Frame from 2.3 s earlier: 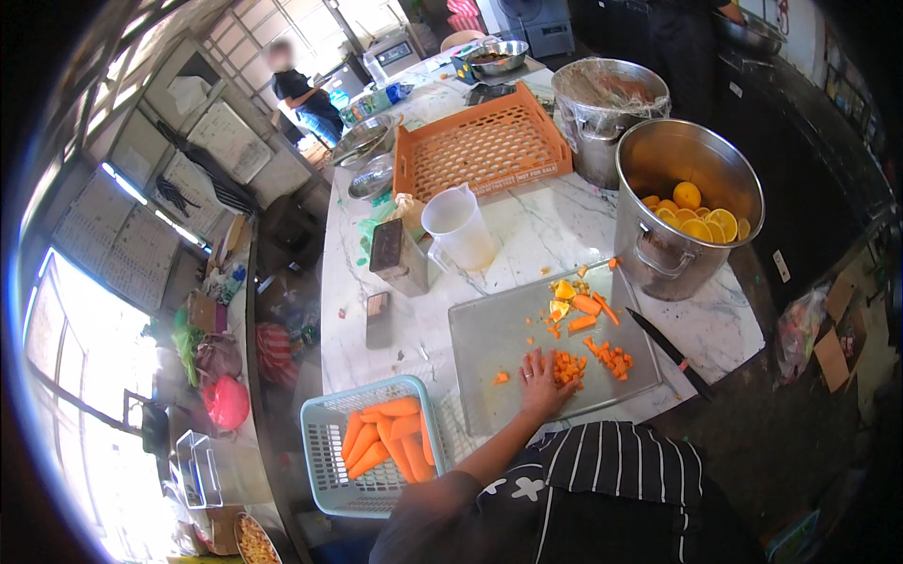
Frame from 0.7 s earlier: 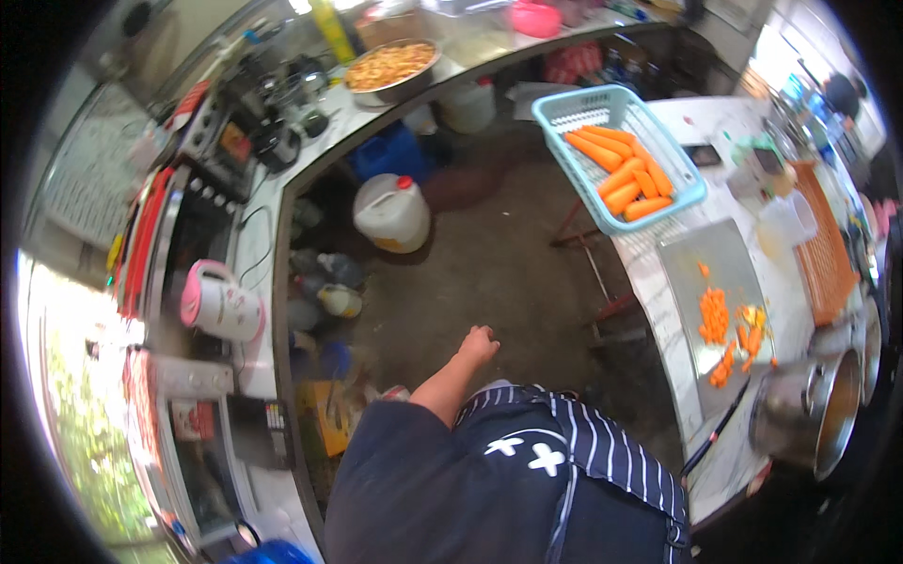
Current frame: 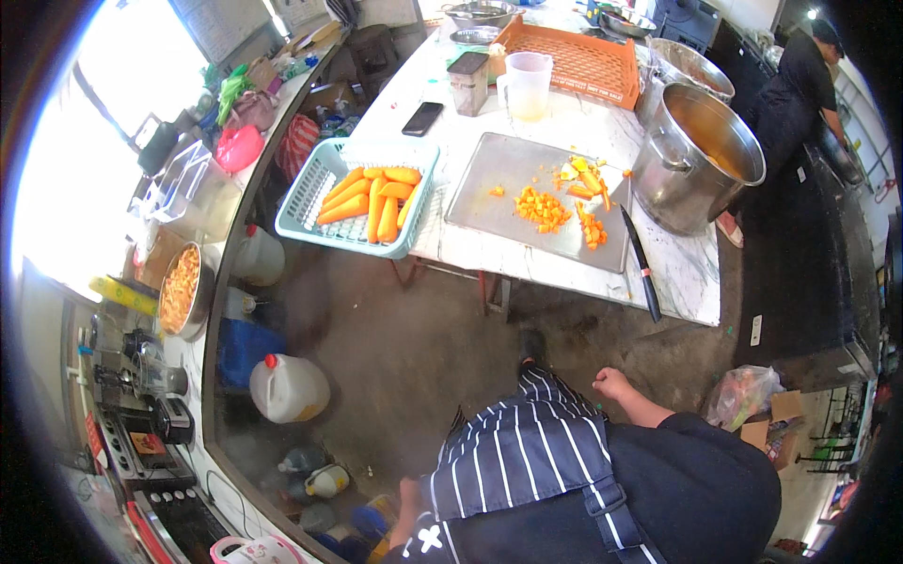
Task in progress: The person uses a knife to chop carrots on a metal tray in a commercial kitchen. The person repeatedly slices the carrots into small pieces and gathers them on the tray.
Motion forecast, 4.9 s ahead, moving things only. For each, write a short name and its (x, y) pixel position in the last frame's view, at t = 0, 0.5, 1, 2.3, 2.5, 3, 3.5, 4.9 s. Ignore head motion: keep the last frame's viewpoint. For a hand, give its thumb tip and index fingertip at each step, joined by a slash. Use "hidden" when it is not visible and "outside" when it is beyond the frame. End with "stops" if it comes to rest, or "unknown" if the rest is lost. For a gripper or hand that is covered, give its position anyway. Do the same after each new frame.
black kitchen knife: (639, 261) (639, 261) (639, 261) (639, 261) (639, 261) (639, 261) (644, 255) (560, 234)
pile of diced carrot: (540, 209) (540, 209) (540, 209) (540, 209) (558, 220) (595, 235) (586, 227) (586, 227)
left hand: (430, 481)/(420, 473) (480, 260)/(484, 252) (501, 205)/(507, 203) (531, 235)/(539, 196) (551, 253)/(569, 215) (589, 252)/(601, 226) (413, 163)/(411, 157) (341, 191)/(336, 196)
right hand: (592, 386)/(597, 381) (583, 290)/(582, 277) (615, 284)/(617, 274) (592, 315)/(599, 307) (600, 317)/(608, 310) (605, 338)/(614, 332) (648, 315)/(662, 296) (572, 285)/(575, 278)

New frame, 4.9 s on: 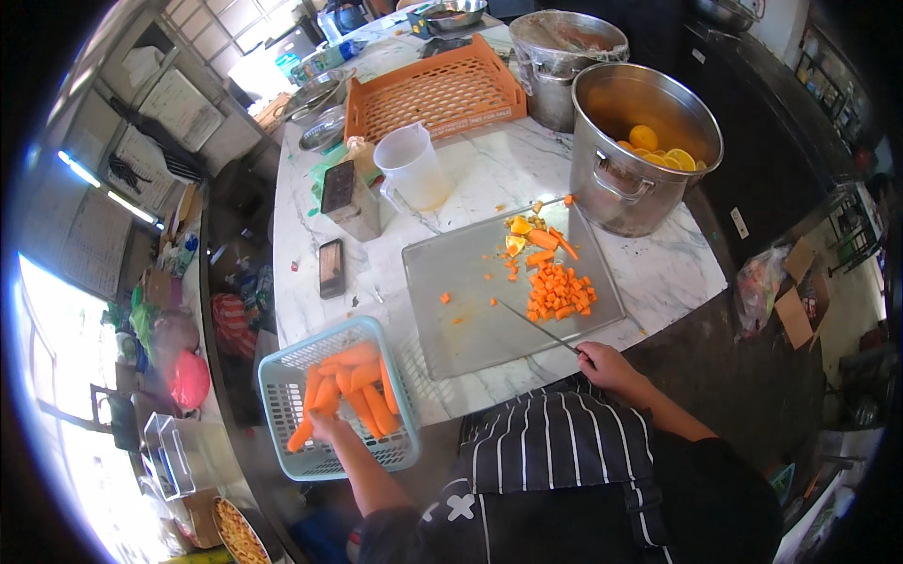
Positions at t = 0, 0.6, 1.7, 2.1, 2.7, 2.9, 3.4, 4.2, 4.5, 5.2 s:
black kitchen knife: (545, 331) (516, 291) (496, 332) (482, 325) (476, 320) (477, 331) (483, 334) (484, 338) (482, 335) (476, 326)
peeled carrot: (310, 420) (478, 310) (482, 319) (482, 329) (479, 331) (479, 334) (482, 334) (482, 334) (482, 334) (469, 336)
left hand: (310, 405)/(308, 408) (482, 339)/(463, 313) (479, 353)/(462, 329) (479, 352)/(469, 330) (490, 344)/(470, 324) (489, 344)/(467, 326) (449, 336)/(444, 303) (466, 348)/(461, 318) (485, 353)/(455, 326) (469, 348)/(455, 330)
right hand: (582, 363)/(580, 353) (554, 335)/(558, 323) (548, 362)/(549, 356) (527, 354)/(528, 349) (517, 350)/(522, 339) (510, 352)/(517, 343) (515, 352)/(520, 345) (529, 367)/(528, 359) (526, 365)/(526, 357) (518, 353)/(526, 347)

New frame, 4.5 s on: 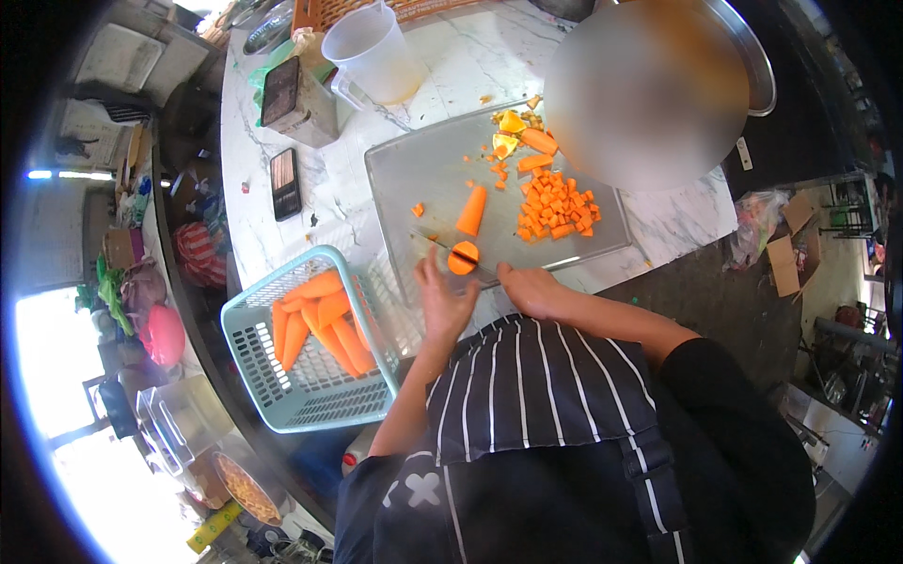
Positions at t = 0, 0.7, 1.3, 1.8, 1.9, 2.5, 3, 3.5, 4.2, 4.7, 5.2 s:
black kitchen knife: (463, 258) (455, 251) (461, 275) (459, 273) (457, 272) (456, 260) (455, 286) (449, 282) (457, 274) (518, 251) (506, 276)
peeled carrot: (463, 258) (447, 261) (442, 265) (446, 267) (446, 266) (428, 277) (432, 274) (433, 273) (430, 262) (438, 228) (432, 264)
left hand: (467, 276)/(431, 246) (448, 271)/(431, 250) (448, 265)/(432, 264) (451, 269)/(437, 272) (452, 270)/(439, 273) (433, 281)/(422, 267) (438, 275)/(425, 280) (434, 276)/(426, 279) (436, 268)/(424, 256) (446, 236)/(429, 217) (440, 277)/(424, 254)
right hand: (514, 288)/(513, 278) (506, 282)/(515, 273) (515, 301)/(522, 290) (521, 306)/(519, 293) (515, 303)/(514, 293) (497, 289)/(499, 280) (510, 303)/(514, 291) (508, 305)/(506, 296) (502, 291)/(501, 284) (562, 296)/(564, 286) (553, 299)/(556, 291)

